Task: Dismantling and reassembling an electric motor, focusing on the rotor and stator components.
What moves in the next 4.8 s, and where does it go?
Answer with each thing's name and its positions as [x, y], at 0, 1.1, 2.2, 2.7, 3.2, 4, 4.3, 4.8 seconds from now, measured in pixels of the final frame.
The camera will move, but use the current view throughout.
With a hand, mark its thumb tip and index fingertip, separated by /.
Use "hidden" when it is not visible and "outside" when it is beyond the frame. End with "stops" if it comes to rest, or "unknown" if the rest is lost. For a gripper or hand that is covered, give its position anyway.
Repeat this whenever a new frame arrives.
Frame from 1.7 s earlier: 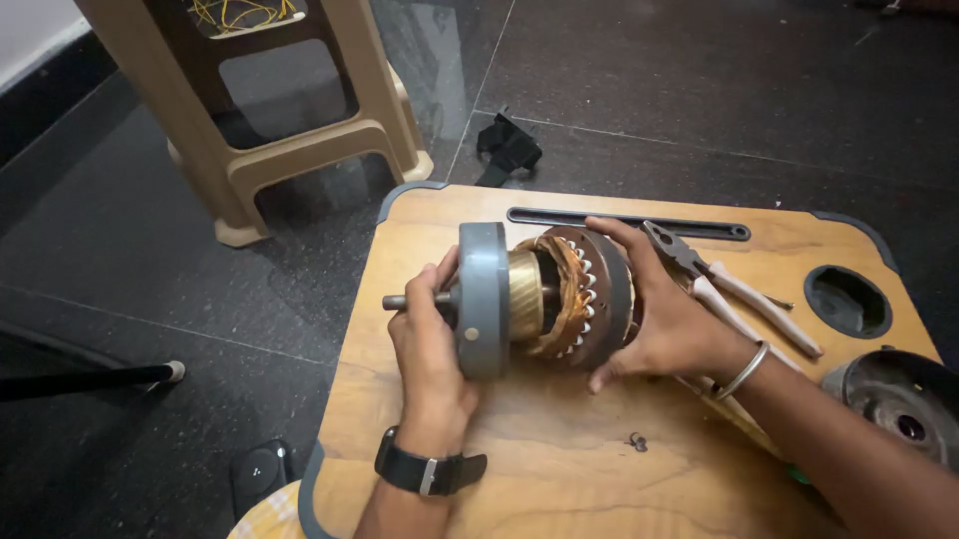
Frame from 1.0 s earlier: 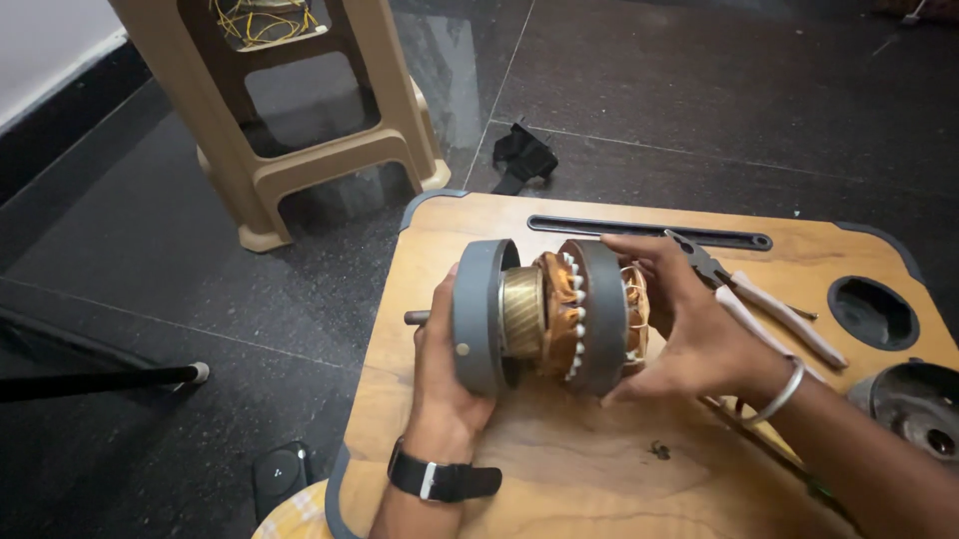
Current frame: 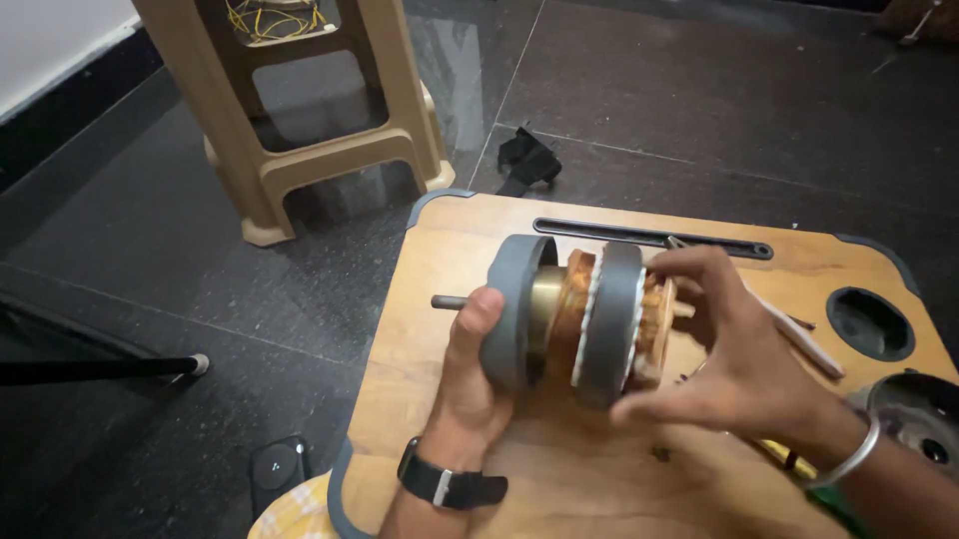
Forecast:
grey motor end cover with rotor and shaft: [518, 311] [500, 323] [510, 317] [480, 307] [493, 311] [466, 322] [487, 336] [503, 342]
stator with copper windings: [611, 323] [589, 352] [650, 351] hidden hidden [684, 387] [622, 379] [609, 369]
left hand: [484, 299]/[534, 277] [464, 285]/[500, 288] [444, 286]/[477, 259] [423, 276]/[461, 243] [440, 282]/[473, 252] [425, 310]/[471, 276] [454, 314]/[499, 289] [536, 367]/[504, 307]
right hand: [624, 414]/[646, 266] [603, 439]/[618, 327] [636, 449]/[717, 302] unknown

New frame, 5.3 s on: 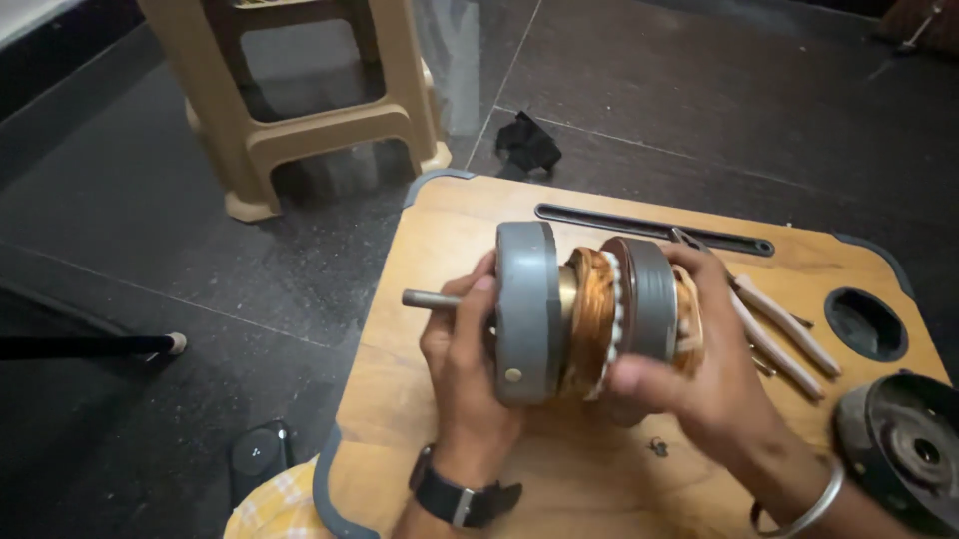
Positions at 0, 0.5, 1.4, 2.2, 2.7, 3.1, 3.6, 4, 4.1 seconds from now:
grey motor end cover with rotor and shaft: [527, 311] [531, 326] [561, 342] [615, 351] [573, 354] [577, 363] [541, 367] [523, 362] [499, 351]
stator with copper windings: [637, 322] [638, 332] [649, 342] [718, 363] [654, 383] [652, 384] [622, 381] [622, 365] [694, 372]
left hand: [479, 284]/[502, 255] [488, 300]/[543, 250] [528, 345]/[550, 253] [595, 345]/[572, 277] [539, 358]/[557, 273] [549, 389]/[555, 273] [470, 317]/[533, 275] [502, 315]/[539, 304] [476, 313]/[524, 304]
right hand: [608, 392]/[659, 253] [621, 392]/[651, 262] [618, 418]/[667, 277] [737, 394]/[672, 321] [673, 303]/[601, 313] [672, 321]/[613, 350] [645, 358]/[631, 331] [603, 433]/[657, 304] [656, 446]/[718, 301]

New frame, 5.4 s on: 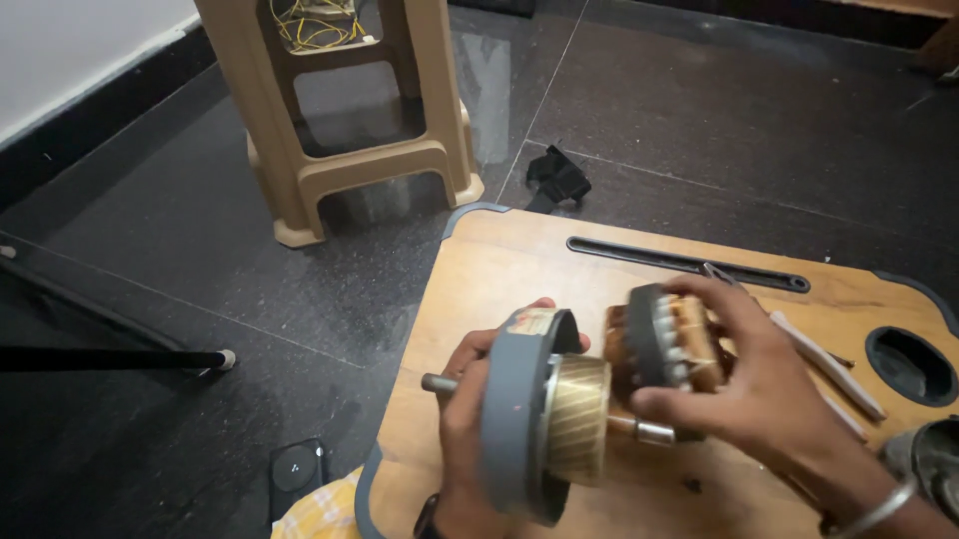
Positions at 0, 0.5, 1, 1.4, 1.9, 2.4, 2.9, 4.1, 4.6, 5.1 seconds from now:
grey motor end cover with rotor and shaft: [527, 413] [494, 398] [512, 348] [570, 371] [576, 385] [587, 407] [571, 428] [582, 435] [587, 434] [617, 435]
stator with copper windings: [659, 353] [607, 342] [678, 433] stops
left hand: [494, 343]/[539, 322] [460, 347]/[495, 309] [427, 348]/[535, 311] [547, 423]/[584, 321] [515, 440]/[500, 291] [527, 509]/[574, 301] [485, 522]/[564, 330] [502, 538]/[553, 332] outside/[562, 331] [544, 531]/[589, 334]
right hand: [646, 390]/[673, 286] [585, 456]/[570, 322] [578, 446]/[589, 281] [615, 467]/[608, 309] [633, 495]/[661, 391] [653, 506]/[698, 349] [640, 534]/[665, 385] outside/[684, 401] outside/[687, 401] outside/[674, 389]

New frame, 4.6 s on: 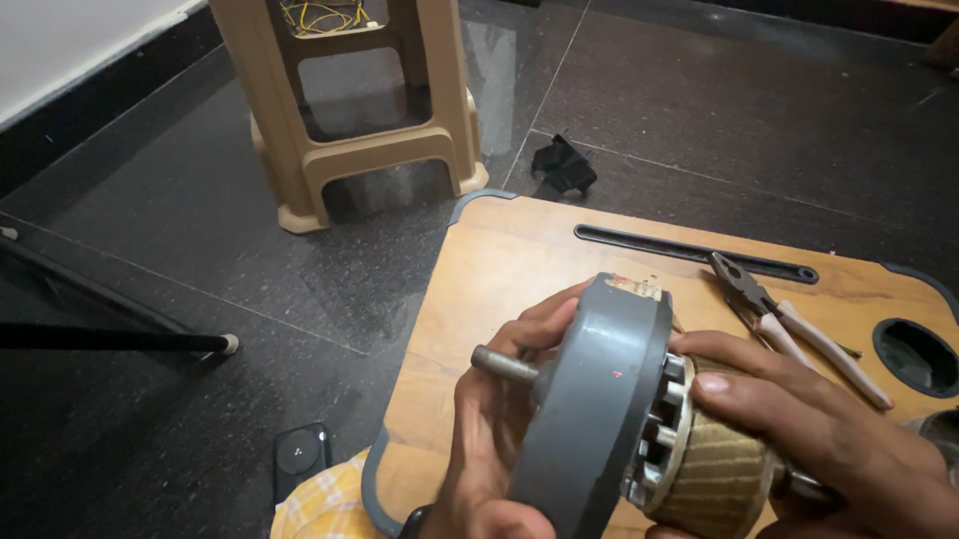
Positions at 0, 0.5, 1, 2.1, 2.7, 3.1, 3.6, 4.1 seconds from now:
grey motor end cover with rotor and shaft: [596, 407] [628, 407] [607, 400] [694, 277] [666, 315] [660, 326] [640, 333] [638, 329]
left hand: [533, 510]/[573, 307] [563, 488]/[600, 310] [560, 464]/[588, 309] [783, 361]/[661, 233] [730, 397]/[645, 278] [712, 405]/[646, 294] [590, 302]/[573, 264] [600, 317]/[568, 291]
right hand: [691, 533]/[696, 377] [661, 516]/[686, 363] [644, 513]/[683, 355] [785, 286]/[714, 302] [746, 330]/[699, 356] [731, 346]/[685, 320] [695, 306]/[671, 274] [682, 293]/[642, 264]

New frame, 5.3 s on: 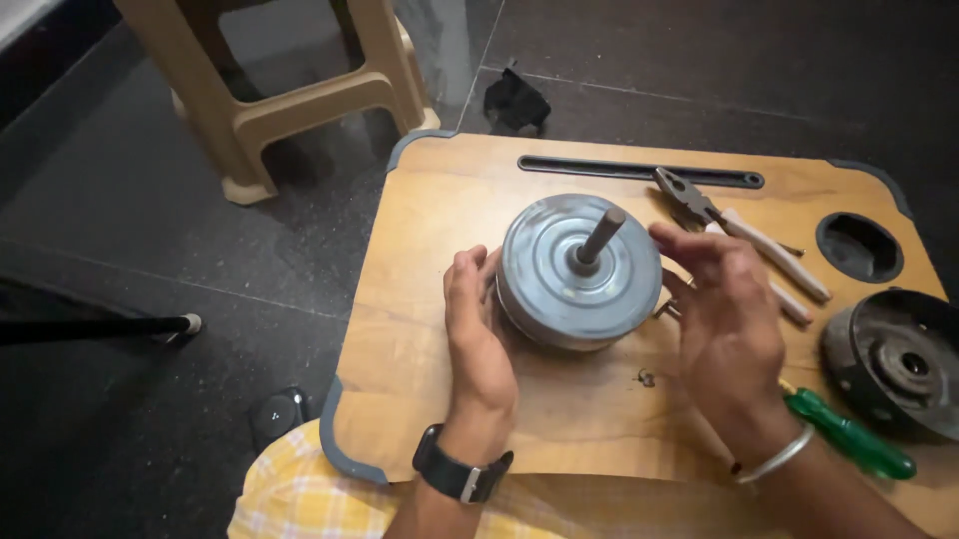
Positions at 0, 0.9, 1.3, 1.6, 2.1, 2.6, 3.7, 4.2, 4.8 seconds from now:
left hand: [452, 266]/[484, 246] [486, 266]/[494, 241] [475, 261]/[489, 238] [491, 260]/[491, 231] [493, 260]/[490, 231] [480, 252]/[491, 226] [534, 236]/[524, 178] [582, 276]/[570, 227] [562, 277]/[541, 211]
right hand: [751, 258]/[688, 259] [635, 338]/[615, 297] [742, 408]/[723, 381] [662, 238]/[650, 202] [634, 273]/[628, 223] [694, 226]/[637, 216] [750, 222]/[698, 259] [629, 258]/[621, 209] [602, 240]/[579, 195]

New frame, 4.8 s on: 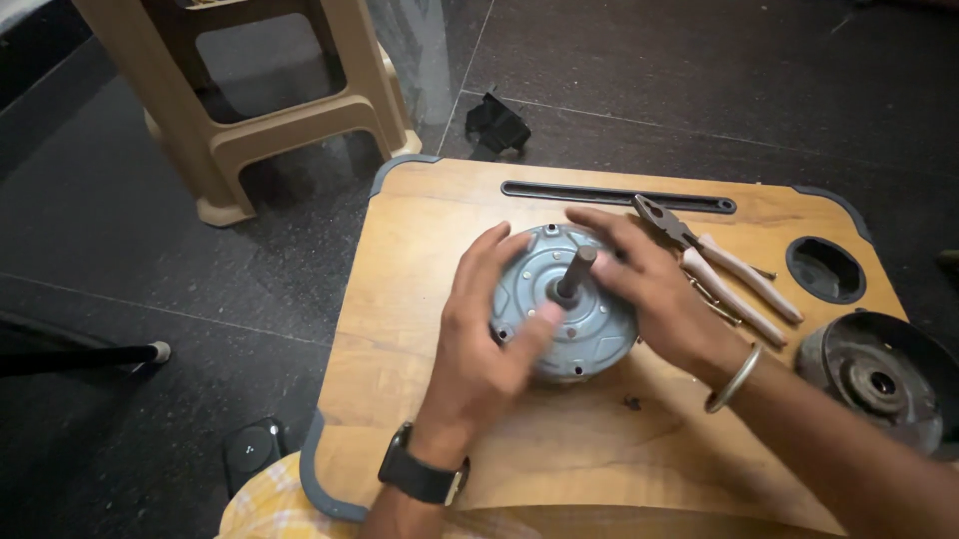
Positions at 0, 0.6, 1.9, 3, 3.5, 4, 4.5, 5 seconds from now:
grey motor end cover with rotor and shaft: [563, 301] [561, 294] [575, 318] [577, 349] [568, 333] [584, 342] [600, 325] [605, 316]
stator with copper windings: [565, 377] [560, 370] [532, 252] [574, 296] [554, 287] [539, 316] [551, 319] [555, 318]
left hand: [552, 312]/[528, 245] [514, 259]/[509, 225] [549, 325]/[508, 264] [543, 384]/[537, 274] [547, 380]/[521, 274] [565, 425]/[511, 312] [540, 416]/[541, 257] [561, 417]/[566, 258]
right hand: [590, 272]/[565, 226] [599, 245]/[560, 233] [633, 305]/[594, 272] [629, 369]/[641, 282] [622, 355]/[617, 272] [579, 382]/[620, 289] [608, 361]/[608, 273] [600, 396]/[598, 247]

